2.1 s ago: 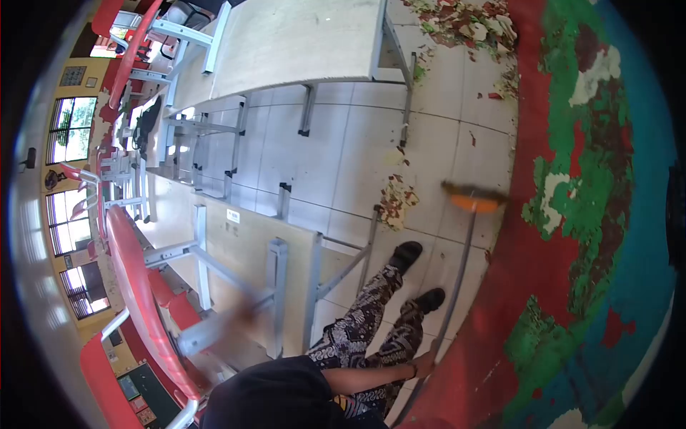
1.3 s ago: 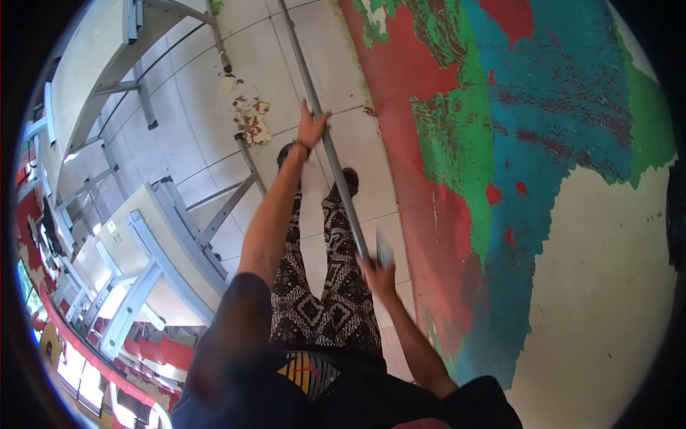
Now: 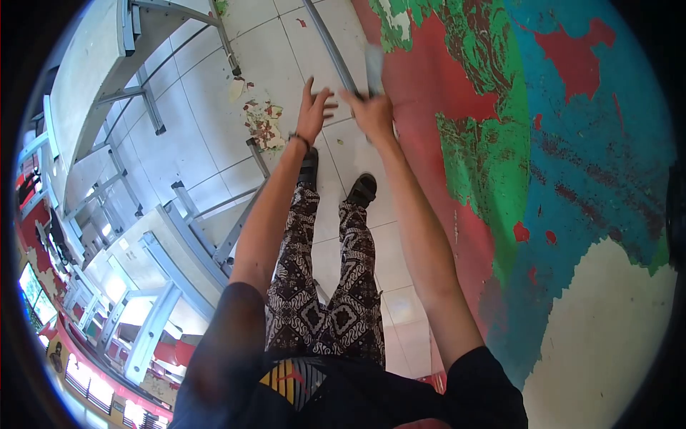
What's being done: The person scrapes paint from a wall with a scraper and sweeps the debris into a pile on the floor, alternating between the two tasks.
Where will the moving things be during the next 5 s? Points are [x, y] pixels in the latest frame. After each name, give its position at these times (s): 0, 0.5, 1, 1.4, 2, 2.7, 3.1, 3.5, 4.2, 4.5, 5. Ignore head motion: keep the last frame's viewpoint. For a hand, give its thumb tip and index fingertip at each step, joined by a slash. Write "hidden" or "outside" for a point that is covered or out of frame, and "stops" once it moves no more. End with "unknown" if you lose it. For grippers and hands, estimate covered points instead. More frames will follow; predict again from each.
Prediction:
broom with orange head and grey handle: [327, 43] [364, 220] [345, 137] [326, 75] [363, 230] [351, 163] [330, 163] [298, 168] [303, 173] [295, 168] [331, 316]
paint scraper with cream handle: [375, 86] [381, 211] [380, 301] [370, 118] [381, 203] [388, 272] [377, 271] [361, 201] [341, 145] [344, 238] [371, 357]
left hand: [327, 90]/[313, 81] [375, 246]/[369, 241] [359, 160]/[343, 149] [331, 158]/[319, 147] [373, 253]/[376, 256] [366, 179]/[358, 176] [344, 180]/[341, 180] [310, 205]/[310, 206] [310, 196]/[311, 195] [304, 206]/[302, 203] [336, 339]/[333, 324]
right hand: [344, 98]/[354, 114] [363, 402]/[371, 394] [361, 298]/[360, 306] [344, 136]/[359, 150] [394, 400]/[403, 397] [376, 273]/[379, 282] [367, 268]/[368, 263] [359, 211]/[365, 199] [339, 149]/[346, 139] [336, 235]/[337, 241] [363, 354]/[352, 356]

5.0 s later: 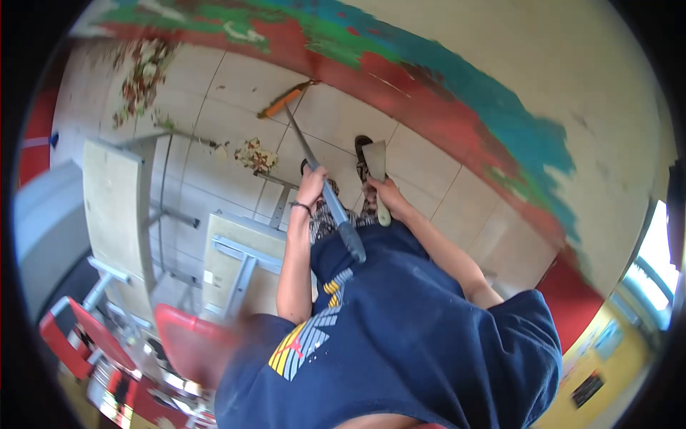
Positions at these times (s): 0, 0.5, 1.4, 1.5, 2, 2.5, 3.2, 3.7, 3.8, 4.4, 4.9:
broom with orange head and grey handle: [309, 157] [379, 176] [464, 201] [461, 190] [415, 163] [319, 108] [408, 158] [359, 125] [343, 120] [330, 125] [310, 88]
paint scraper with cream handle: [378, 179] [449, 177] [496, 286] [484, 283] [431, 278] [383, 216] [407, 274] [384, 237] [376, 229] [427, 300] [386, 201]
left hand: [325, 169]/[323, 168] [400, 191]/[392, 194] [430, 235]/[436, 224] [427, 228]/[435, 215] [386, 201]/[393, 195] [316, 153]/[319, 144] [381, 198]/[386, 194] [340, 163]/[342, 159] [327, 153]/[329, 150] [334, 189]/[334, 184] [316, 143]/[317, 139]
right hand: [368, 180]/[366, 189] [447, 189]/[447, 168] [499, 339]/[475, 305] [489, 331]/[461, 300] [436, 302]/[419, 281] [402, 238]/[373, 226] [413, 279]/[400, 268] [384, 244]/[367, 234] [376, 232]/[358, 224] [432, 315]/[409, 308] [387, 208]/[368, 207]

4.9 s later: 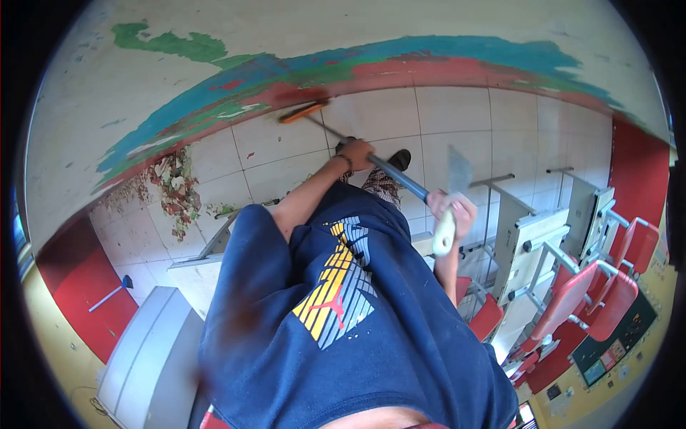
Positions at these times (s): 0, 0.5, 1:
broom with orange head and grey handle: [339, 136] [260, 165] [340, 174]
paint scraper with cream handle: [451, 202] [387, 134] [274, 146]
left hand: [369, 164]/[367, 161] [316, 153]/[308, 156] [353, 149]/[355, 155]
right hand: [455, 207]/[441, 212] [399, 152]/[397, 167] [276, 145]/[300, 140]

